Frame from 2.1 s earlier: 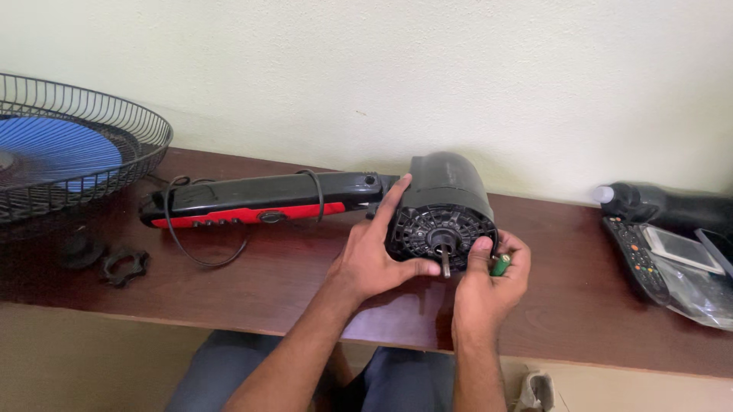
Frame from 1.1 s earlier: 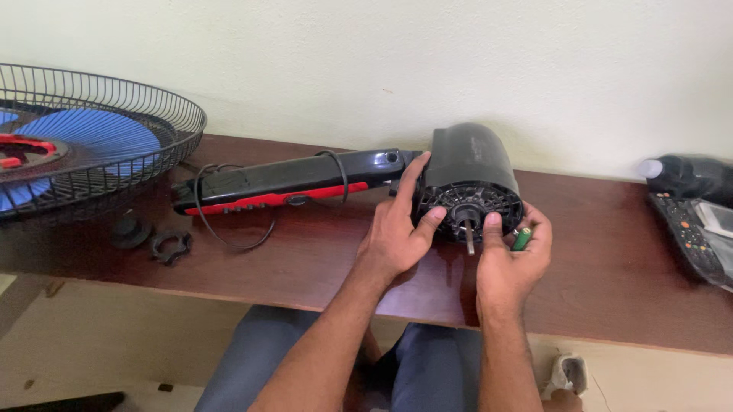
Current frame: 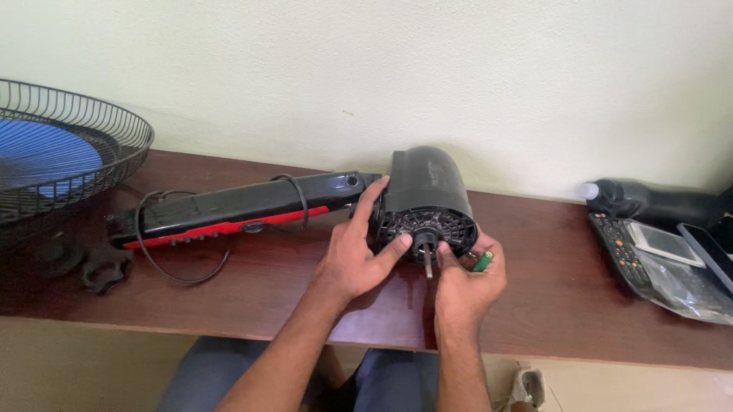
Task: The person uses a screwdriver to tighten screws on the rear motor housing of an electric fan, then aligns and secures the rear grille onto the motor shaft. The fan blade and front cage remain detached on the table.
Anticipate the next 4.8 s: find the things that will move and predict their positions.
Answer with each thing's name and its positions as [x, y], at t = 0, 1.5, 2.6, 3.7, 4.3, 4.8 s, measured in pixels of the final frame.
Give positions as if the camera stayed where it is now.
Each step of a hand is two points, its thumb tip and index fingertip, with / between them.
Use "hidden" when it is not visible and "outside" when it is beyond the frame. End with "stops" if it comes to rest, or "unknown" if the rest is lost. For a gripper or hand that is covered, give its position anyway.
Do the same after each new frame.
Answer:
green and yellow screwdriver: [483, 262] [463, 246] [453, 245] [483, 269] [447, 264] [446, 259]
left hand: [407, 238]/[383, 176] [403, 230]/[387, 163] [400, 228]/[384, 171] [399, 226]/[373, 167] stops
right hand: [442, 243]/[462, 228] [434, 235]/[456, 229] [433, 235]/[454, 237] [471, 239]/[461, 239] [435, 251]/[442, 246] [436, 245]/[441, 235]

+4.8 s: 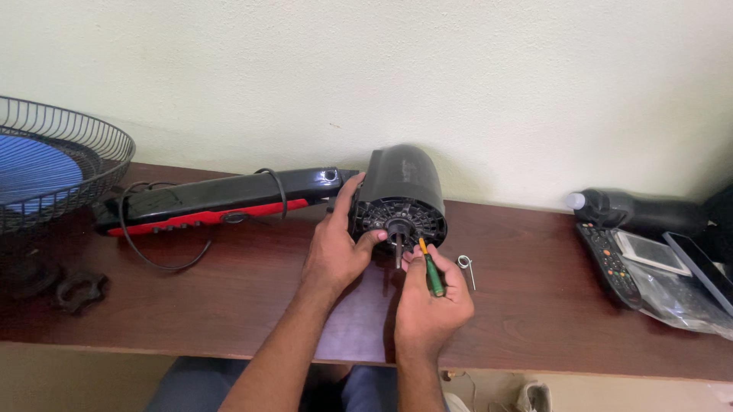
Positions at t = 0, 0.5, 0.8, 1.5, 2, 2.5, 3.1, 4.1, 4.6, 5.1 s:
green and yellow screwdriver: [431, 268] [428, 270] [427, 271] [421, 269] [421, 254] [417, 258] [417, 264] [420, 252] [424, 269] [415, 262]
right hand: [420, 254]/[425, 244] [421, 252]/[424, 256] [429, 251]/[423, 277] [416, 255]/[426, 260] [420, 248]/[419, 264] [427, 248]/[410, 251] [428, 252]/[419, 256] [420, 249]/[421, 248] stops

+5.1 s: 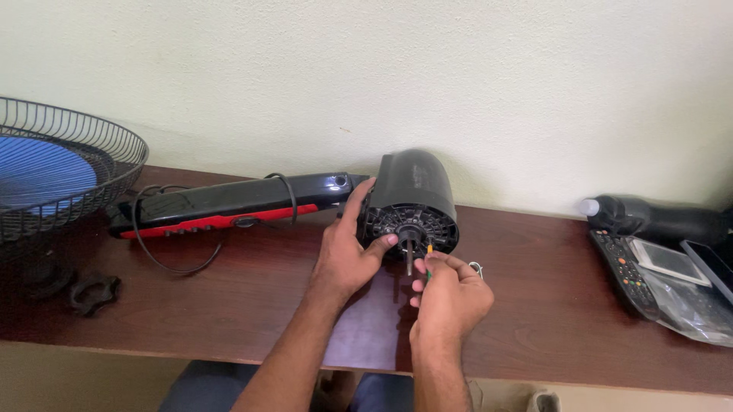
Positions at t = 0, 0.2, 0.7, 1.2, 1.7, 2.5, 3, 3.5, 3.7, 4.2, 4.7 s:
green and yellow screwdriver: [428, 265] [441, 269] [471, 264] [428, 256] [426, 255] [420, 250] [424, 238] [421, 252] [422, 237] [423, 248] [424, 246]
right hand: [432, 260]/[430, 254] [443, 260]/[436, 258] [454, 252]/[465, 247] [425, 252]/[432, 242] [424, 244]/[428, 236] [425, 230]/[423, 236] [422, 245]/[427, 236] [426, 227]/[422, 231] [411, 230]/[421, 238] [422, 239]/[426, 240] [421, 244]/[432, 243]

